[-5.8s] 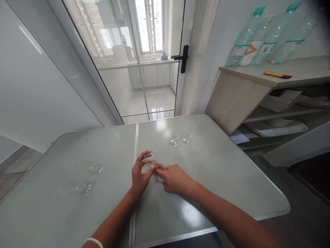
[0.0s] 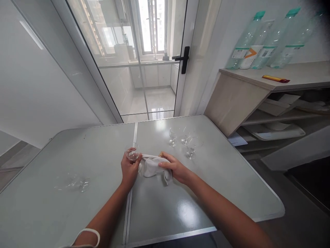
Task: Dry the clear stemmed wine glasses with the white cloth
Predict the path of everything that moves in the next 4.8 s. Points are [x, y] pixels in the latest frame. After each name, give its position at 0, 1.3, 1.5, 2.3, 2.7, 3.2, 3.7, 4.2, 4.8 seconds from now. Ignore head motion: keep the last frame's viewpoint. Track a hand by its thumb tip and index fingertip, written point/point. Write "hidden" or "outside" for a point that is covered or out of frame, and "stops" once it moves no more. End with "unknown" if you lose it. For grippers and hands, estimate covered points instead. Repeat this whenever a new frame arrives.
white cloth: [154, 167] [164, 152] [169, 144] [162, 166] [161, 165] [162, 163] [162, 162] [162, 160] [164, 163]
clear stemmed wine glass: [133, 155] [155, 158] [155, 159] [157, 170] [156, 166] [157, 170] [158, 169] [158, 165] [159, 169]
left hand: [142, 155]/[135, 150] [153, 165]/[151, 153] [153, 165]/[151, 154] [160, 173]/[159, 178] [156, 170]/[155, 158] [160, 170]/[159, 178] [162, 170]/[161, 177] [160, 171]/[156, 161] [154, 163]/[157, 177]
right hand: [159, 163]/[162, 163] [170, 155]/[165, 148] [173, 156]/[164, 144] [162, 174]/[154, 162] [163, 153]/[158, 149] [163, 165]/[157, 159] [165, 157]/[157, 153] [169, 148]/[162, 146] [166, 163]/[160, 158]

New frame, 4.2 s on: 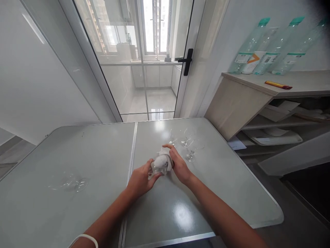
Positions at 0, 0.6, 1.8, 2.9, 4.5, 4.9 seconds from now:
white cloth: [163, 161] [166, 165] [174, 147] [144, 154] [162, 157] [160, 157]
clear stemmed wine glass: [158, 167] [160, 171] [159, 155] [153, 166] [158, 164] [157, 168]
left hand: [160, 173]/[156, 162] [155, 165]/[157, 178] [155, 165]/[154, 159] [155, 170]/[151, 168] [155, 166]/[149, 169] [153, 168]/[149, 170]
right hand: [171, 149]/[163, 147] [167, 165]/[161, 160] [177, 151]/[176, 140] [161, 167]/[150, 157] [167, 161]/[161, 155] [164, 162]/[161, 156]

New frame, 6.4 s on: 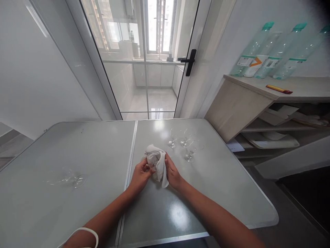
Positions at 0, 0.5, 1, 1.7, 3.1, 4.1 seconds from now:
white cloth: [157, 163] [154, 170] [152, 175] [153, 173] [151, 177] [157, 161]
clear stemmed wine glass: [153, 161] [150, 159] [149, 161] [146, 162] [146, 161] [153, 172]
left hand: [157, 168]/[155, 164] [153, 166]/[148, 160] [145, 161]/[148, 152] [148, 166]/[142, 154] [146, 168]/[146, 152] [153, 178]/[149, 164]
right hand: [165, 158]/[155, 155] [158, 162]/[152, 162] [149, 173]/[150, 166] [154, 170]/[157, 163] [151, 170]/[154, 175] [155, 163]/[155, 159]

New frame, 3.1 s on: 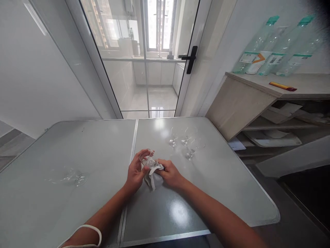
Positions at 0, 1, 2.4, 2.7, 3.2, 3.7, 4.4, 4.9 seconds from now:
white cloth: [153, 176] [159, 160] [161, 164] [162, 154] [160, 175] [158, 172] stops
clear stemmed wine glass: [148, 160] [154, 170] [156, 170] [156, 167] [148, 159] stops
left hand: [148, 166]/[148, 151] [155, 177]/[151, 163] [158, 178]/[153, 161] [158, 177]/[153, 163] [147, 168]/[146, 151] [147, 167]/[145, 151] [150, 166]/[144, 151] [149, 164]/[145, 151]
right hand: [152, 168]/[155, 173] [157, 162]/[156, 158] [158, 162]/[157, 163] [162, 156]/[159, 155] [155, 172]/[157, 171] [154, 172]/[153, 166] [157, 166]/[157, 169] [159, 161]/[163, 167]

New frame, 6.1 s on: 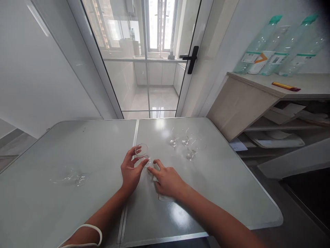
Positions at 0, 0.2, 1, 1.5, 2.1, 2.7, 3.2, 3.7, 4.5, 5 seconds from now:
white cloth: [157, 185] [162, 191] [165, 188] [168, 180] [168, 182] [158, 184] [157, 180] [163, 171] [154, 175] [155, 174]
clear stemmed wine glass: [143, 155] [147, 156] [163, 150] [176, 147] [177, 149] stops
clear stemmed wine glass: [73, 178] [73, 178] [73, 178] [73, 178] [73, 178] [73, 178] [67, 179] [139, 156] [150, 175] [149, 176]
left hand: [148, 159]/[138, 147] [150, 160]/[142, 148] [151, 160]/[142, 146] [148, 158]/[143, 149] [142, 162]/[142, 155] [77, 185]/[46, 189] [80, 170]/[71, 170] [143, 163]/[138, 150] [149, 181]/[148, 166] [151, 186]/[152, 170]
right hand: [158, 183]/[149, 170] [159, 183]/[149, 170] [165, 173]/[162, 159] [170, 168]/[171, 165] [171, 166]/[171, 163] [158, 174]/[154, 171] [158, 170]/[162, 175] [164, 158]/[166, 159] [160, 184]/[152, 160] [160, 186]/[150, 164]

